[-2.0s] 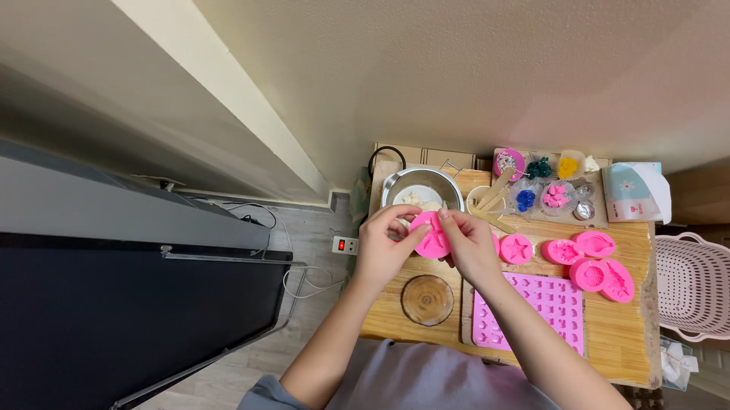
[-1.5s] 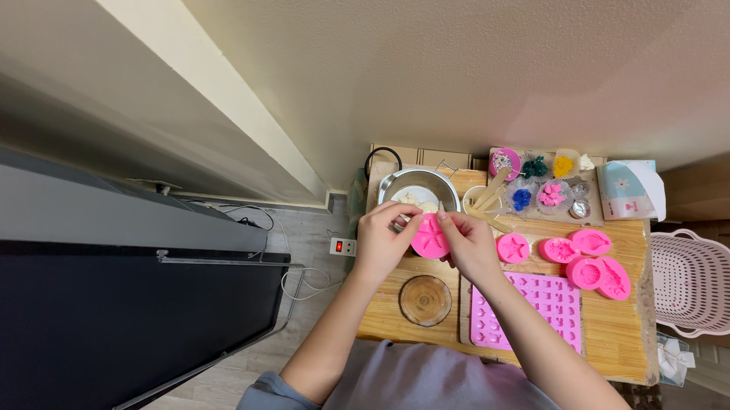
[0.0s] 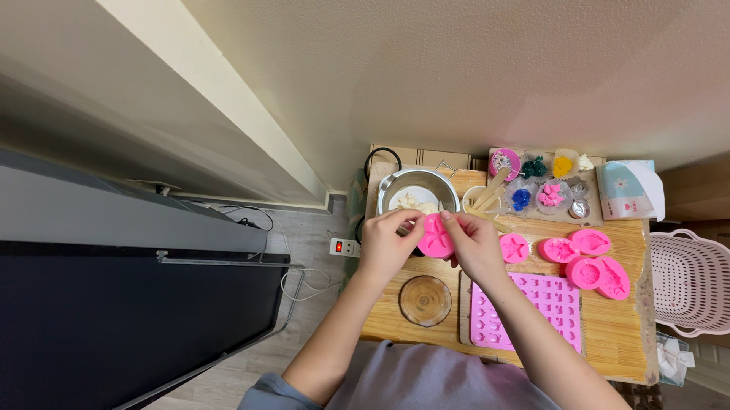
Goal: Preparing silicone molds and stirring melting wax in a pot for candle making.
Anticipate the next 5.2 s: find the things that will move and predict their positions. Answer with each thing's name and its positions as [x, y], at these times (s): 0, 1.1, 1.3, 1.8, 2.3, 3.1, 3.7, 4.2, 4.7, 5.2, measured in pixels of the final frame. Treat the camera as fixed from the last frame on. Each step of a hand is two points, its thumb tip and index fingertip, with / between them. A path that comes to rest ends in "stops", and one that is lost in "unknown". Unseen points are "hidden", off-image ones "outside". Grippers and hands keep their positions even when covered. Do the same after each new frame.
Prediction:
small round pink starfish mold: [435, 236] [437, 231] [437, 229] [437, 224] [435, 221] [440, 219] [437, 220] [438, 220] [437, 246] [440, 268]
left hand: [423, 221]/[420, 213] [404, 204]/[403, 208] [403, 208]/[404, 210] [414, 212]/[411, 211] [430, 221]/[422, 219] [430, 217]/[426, 207] [427, 214]/[424, 212] [411, 202]/[403, 215] [427, 240]/[431, 235] [432, 266]/[437, 266]
right hand: [445, 214]/[434, 226] [447, 208]/[437, 225] [449, 206]/[438, 223] [450, 207]/[439, 212] [442, 215]/[438, 213] [459, 211]/[446, 210] [455, 212]/[443, 211] [460, 211]/[445, 216] [482, 241]/[465, 233] [539, 305]/[554, 300]

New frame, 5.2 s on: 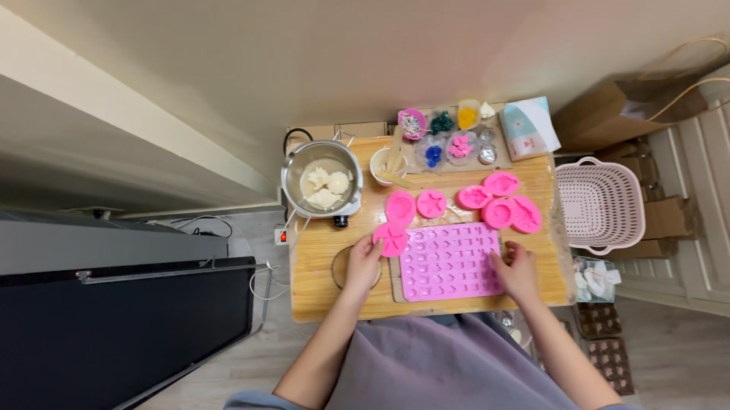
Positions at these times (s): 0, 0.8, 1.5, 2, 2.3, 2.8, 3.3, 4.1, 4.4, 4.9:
small round pink starfish mold: [390, 239] [413, 243] [419, 244] [410, 245] [410, 246] [411, 245] [411, 241] [411, 246] stops
large rectangular pink multi-cavity mold: [451, 261] [477, 272] [645, 208] [628, 193] [605, 204] [625, 205] stops
round pink mold with circular cavity: [498, 213] [498, 213] [498, 213] [498, 213] [498, 213] [498, 213] [511, 213] [448, 242] stops
round pink wide-starfish mold: [431, 204] [431, 204] [431, 204] [431, 204] [431, 204] [431, 204] [431, 204] [431, 204] [444, 202] [465, 205]
left hand: [381, 239]/[387, 238] [401, 245]/[406, 242] [407, 247]/[411, 246] [399, 248]/[402, 243] [399, 249]/[401, 245] [400, 249]/[403, 245] [405, 246]/[396, 246] [403, 251]/[394, 241] [412, 265]/[395, 248] [427, 278]/[406, 231]
right hand: [492, 254]/[507, 246] [486, 258]/[483, 247] [669, 224]/[663, 216] [650, 206]/[649, 195] [624, 214]/[633, 205] [537, 218]/[556, 186] [504, 228]/[513, 195] [446, 261]/[444, 223] [446, 219]/[443, 183] [460, 223]/[459, 187]

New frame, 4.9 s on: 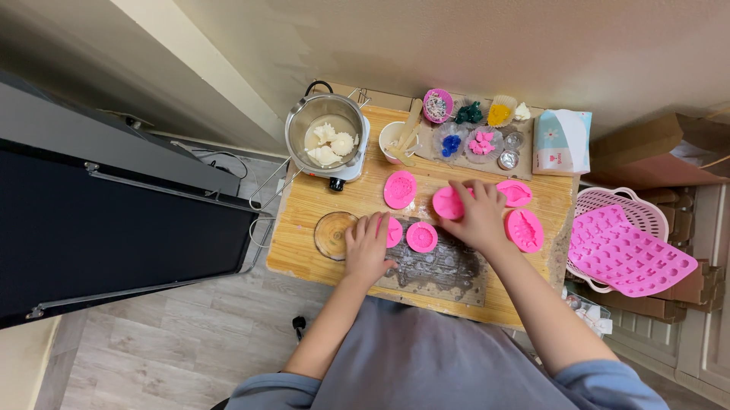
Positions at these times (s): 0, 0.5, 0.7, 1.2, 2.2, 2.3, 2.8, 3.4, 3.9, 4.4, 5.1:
round pink wide-starfish mold: [449, 203] [453, 235] [458, 233] [458, 236] [472, 247] [471, 250] [445, 195] [330, 126] [344, 144] [347, 122] [353, 148]
left hand: [394, 266]/[386, 213] [390, 259]/[381, 210] [407, 261]/[388, 205] [436, 230]/[442, 230] [444, 239]/[433, 208] [444, 242]/[427, 229] [438, 224]/[414, 188] [350, 137]/[361, 141] [375, 145]/[378, 140] [368, 140]/[370, 144] [340, 158]/[354, 160]
right hand: [443, 221]/[452, 184] [451, 255]/[460, 217] [452, 253]/[464, 216] [469, 251]/[479, 211] [506, 246]/[472, 251] [508, 246]/[467, 241] [480, 199]/[457, 204] [319, 114]/[341, 123] [339, 131]/[353, 126] [345, 118]/[363, 122] [388, 150]/[378, 158]

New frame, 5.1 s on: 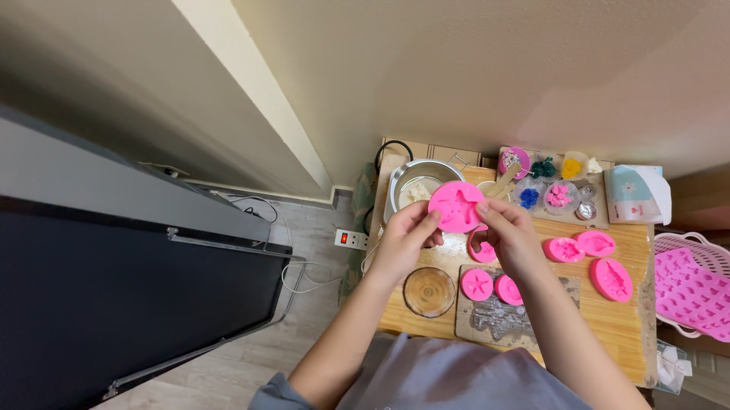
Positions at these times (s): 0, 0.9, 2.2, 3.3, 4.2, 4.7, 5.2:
round pink wide-starfish mold: [456, 206] [453, 223] [455, 186] [463, 217] [470, 184] [454, 184] [465, 178]
left hand: [436, 213]/[446, 214] [424, 213]/[437, 213] [452, 180]/[466, 186] [448, 214]/[451, 213] [471, 183]/[489, 176] [460, 180]/[471, 177] [444, 176]/[452, 173]
right hand: [483, 205]/[469, 211] [459, 199]/[448, 208] [449, 163]/[466, 177] [467, 205]/[463, 202] [465, 164]/[469, 173] [444, 168]/[453, 178] [467, 154]/[473, 170]

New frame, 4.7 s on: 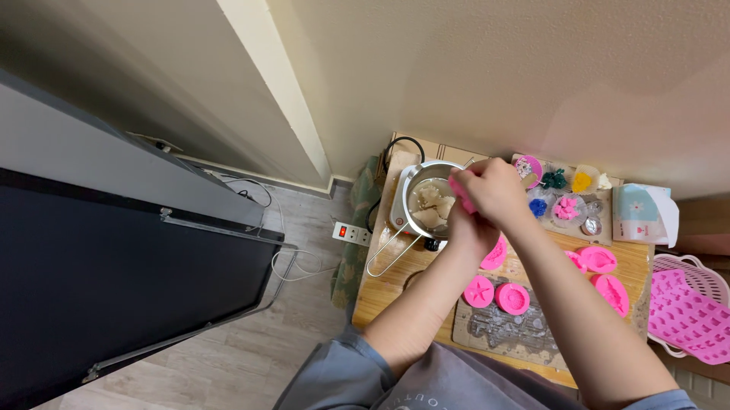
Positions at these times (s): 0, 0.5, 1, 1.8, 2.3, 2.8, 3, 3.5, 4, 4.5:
round pink wide-starfish mold: [463, 190] [474, 185] [479, 182] [468, 177] [464, 179] [516, 212] [550, 275] [553, 304] [557, 312] [557, 312]
oval pink mold with jagged cavity: [575, 261] [575, 261] [575, 261] [575, 261] [575, 261] [575, 261] [575, 261] [575, 261] [582, 261] [586, 271]
left hand: [466, 186]/[477, 184] [453, 181]/[460, 179] [460, 176]/[475, 173] [457, 184]/[474, 177] [447, 190]/[478, 173] [485, 205]/[491, 207] [515, 270]/[514, 256] [500, 315]/[500, 275] [497, 309]/[499, 271] [524, 281]/[507, 259]
right hand: [455, 174]/[461, 184] [478, 162]/[482, 178] [485, 152]/[488, 161] [459, 164]/[472, 175] [467, 159]/[480, 165] [526, 206]/[522, 211] [553, 271]/[544, 272] [533, 295]/[533, 292] [546, 270]/[567, 244] [544, 277]/[560, 248]

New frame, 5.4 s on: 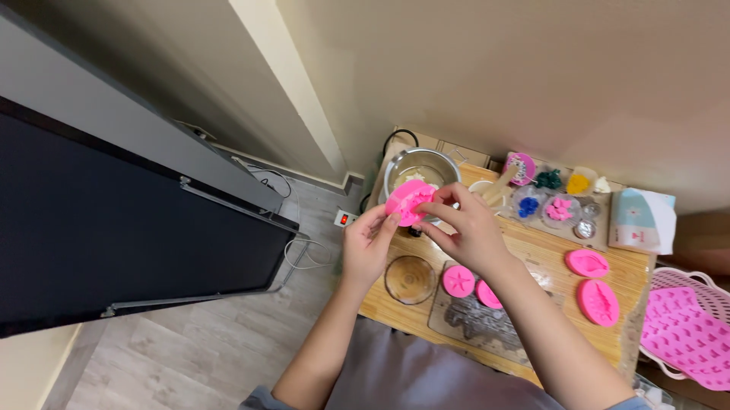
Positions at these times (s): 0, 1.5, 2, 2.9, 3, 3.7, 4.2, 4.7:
oval pink mold with jagged cavity: [411, 202] [389, 180] [395, 184] [433, 200] stops
left hand: [395, 216]/[399, 205] [386, 195]/[387, 194] [382, 195]/[391, 192] [422, 199]/[417, 202] [422, 198]/[419, 199] [422, 207]/[422, 200] [412, 195]/[410, 194] [409, 199]/[406, 198]
right hand: [418, 227]/[420, 205] [405, 197]/[409, 188] [428, 190]/[421, 192] [456, 194]/[441, 204] [457, 192]/[441, 203] [446, 189]/[437, 201] stops

